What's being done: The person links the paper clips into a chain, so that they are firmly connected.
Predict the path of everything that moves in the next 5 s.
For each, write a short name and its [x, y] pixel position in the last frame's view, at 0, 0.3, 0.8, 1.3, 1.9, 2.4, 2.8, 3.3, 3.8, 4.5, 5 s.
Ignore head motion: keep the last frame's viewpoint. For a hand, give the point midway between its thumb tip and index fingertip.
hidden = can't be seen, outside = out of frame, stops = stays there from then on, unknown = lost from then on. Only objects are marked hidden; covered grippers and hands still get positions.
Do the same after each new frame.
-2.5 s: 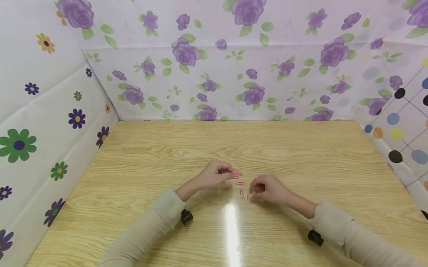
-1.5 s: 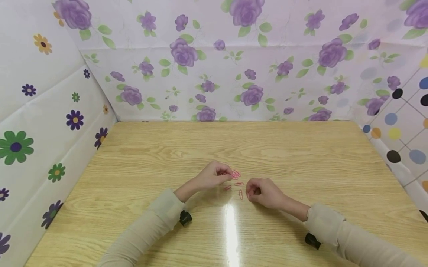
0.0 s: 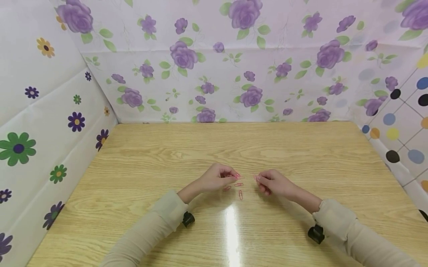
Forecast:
pink paper clip chain: [234, 177] [235, 176] [236, 176] [239, 175] [239, 176] [239, 177] [239, 177] [236, 176] [231, 181] [222, 177] [216, 175]
pink paper clip: [255, 179] [255, 178] [253, 175] [249, 175] [249, 176] [251, 178] [251, 178] [249, 177] [245, 177] [230, 172] [224, 171]
left hand: [235, 178] [235, 178] [236, 177] [239, 176] [238, 176] [237, 178] [236, 177] [241, 178] [237, 178] [223, 174] [217, 173]
right hand: [254, 181] [255, 179] [254, 177] [251, 176] [252, 179] [254, 180] [252, 178] [249, 178] [247, 178] [243, 177] [238, 171]

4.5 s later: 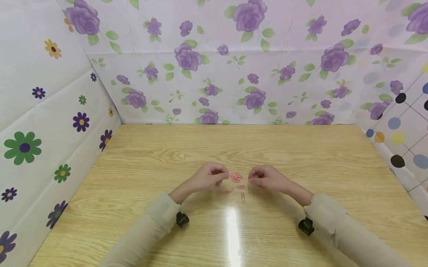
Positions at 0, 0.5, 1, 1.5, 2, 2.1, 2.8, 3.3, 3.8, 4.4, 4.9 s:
pink paper clip chain: [225, 179] [218, 177] [217, 176] [218, 176] [220, 177] [221, 177] [228, 178] [233, 177] stops
pink paper clip: [233, 174] [226, 173] [224, 172] [226, 173] [228, 174] [228, 174] [234, 176] [239, 175] stops
pink paper clip: [239, 176] [239, 176] [239, 176] [239, 176] [248, 177] [250, 178] [254, 176] [251, 174] [247, 175] stops
left hand: [226, 176] [220, 175] [218, 174] [219, 175] [222, 176] [222, 176] [228, 177] [233, 176] [235, 176] [234, 177] [230, 177]
right hand: [245, 179] [240, 173] [234, 173] [236, 175] [245, 174] [248, 176] [254, 175] [251, 174] stops

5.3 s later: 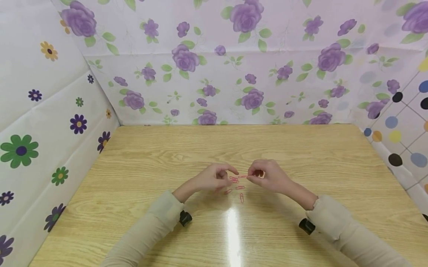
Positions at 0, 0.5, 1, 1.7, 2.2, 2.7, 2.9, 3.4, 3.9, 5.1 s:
pink paper clip chain: [231, 177] [231, 176] [226, 180] [221, 179] [218, 179] [217, 178] [217, 179] [217, 179] [218, 180] [221, 182]
pink paper clip: [243, 177] [241, 177] [238, 174] [232, 172] [229, 172] [227, 172] [227, 172] [228, 172] [229, 174] [233, 175]
pink paper clip: [240, 188] [240, 188] [240, 188] [240, 188] [240, 188] [240, 188] [239, 187] [239, 186] [242, 184] [250, 177]
left hand: [232, 177] [234, 177] [231, 176] [226, 175] [223, 175] [221, 175] [221, 175] [222, 175] [223, 176] [227, 176]
right hand: [245, 177] [242, 177] [239, 175] [241, 179] [241, 183] [235, 186] [234, 186] [237, 187] [240, 182] [250, 174]

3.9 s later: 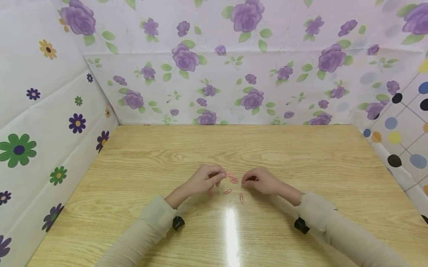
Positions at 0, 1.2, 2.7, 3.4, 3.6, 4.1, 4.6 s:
pink paper clip: [229, 174] [232, 176] [239, 173] [238, 172] [238, 172] [236, 172] [234, 174]
pink paper clip: [242, 185] [250, 177] [244, 173] stops
left hand: [223, 176] [226, 177] [233, 175] [232, 175] [231, 175] [232, 172] [236, 175]
right hand: [240, 182] [250, 174] [245, 172] stops

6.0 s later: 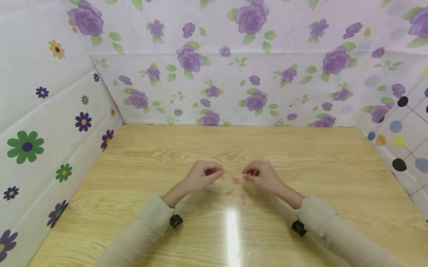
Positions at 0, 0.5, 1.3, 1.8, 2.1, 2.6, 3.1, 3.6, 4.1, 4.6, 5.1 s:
pink paper clip chain: [219, 176] [215, 179] [215, 178] [215, 179] [216, 179] [216, 180] [219, 183] [220, 184] [219, 184] [222, 182] [229, 177]
pink paper clip: [229, 192] [229, 192] [231, 192] [237, 186] [240, 184] [245, 176] [242, 173] [240, 175] stops
left hand: [221, 172] [219, 170] [218, 170] [219, 170] [220, 171] [224, 172] [229, 174] [229, 175] [228, 174] [231, 176] [233, 178]
right hand: [239, 174] [231, 186] [231, 191] [234, 187] [239, 184] [245, 176] [243, 174] [241, 175] [244, 176] [241, 176] [240, 177]

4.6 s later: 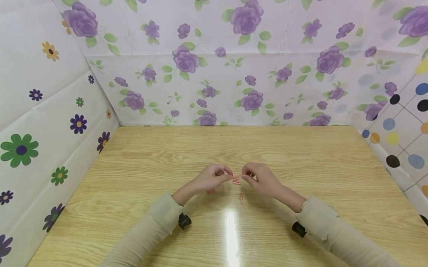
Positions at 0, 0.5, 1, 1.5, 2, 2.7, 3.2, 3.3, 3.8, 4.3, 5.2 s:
pink paper clip chain: [219, 182] [227, 177] stops
pink paper clip: [241, 200] [241, 200] [241, 200] [241, 200] [241, 200] [241, 199] [241, 198] [241, 198] [242, 198] [242, 200] [249, 179]
right hand: [239, 176] [237, 176] [238, 182] [238, 198] [237, 200] [238, 199] [239, 198] [239, 197] [239, 197] [242, 198] [248, 181]

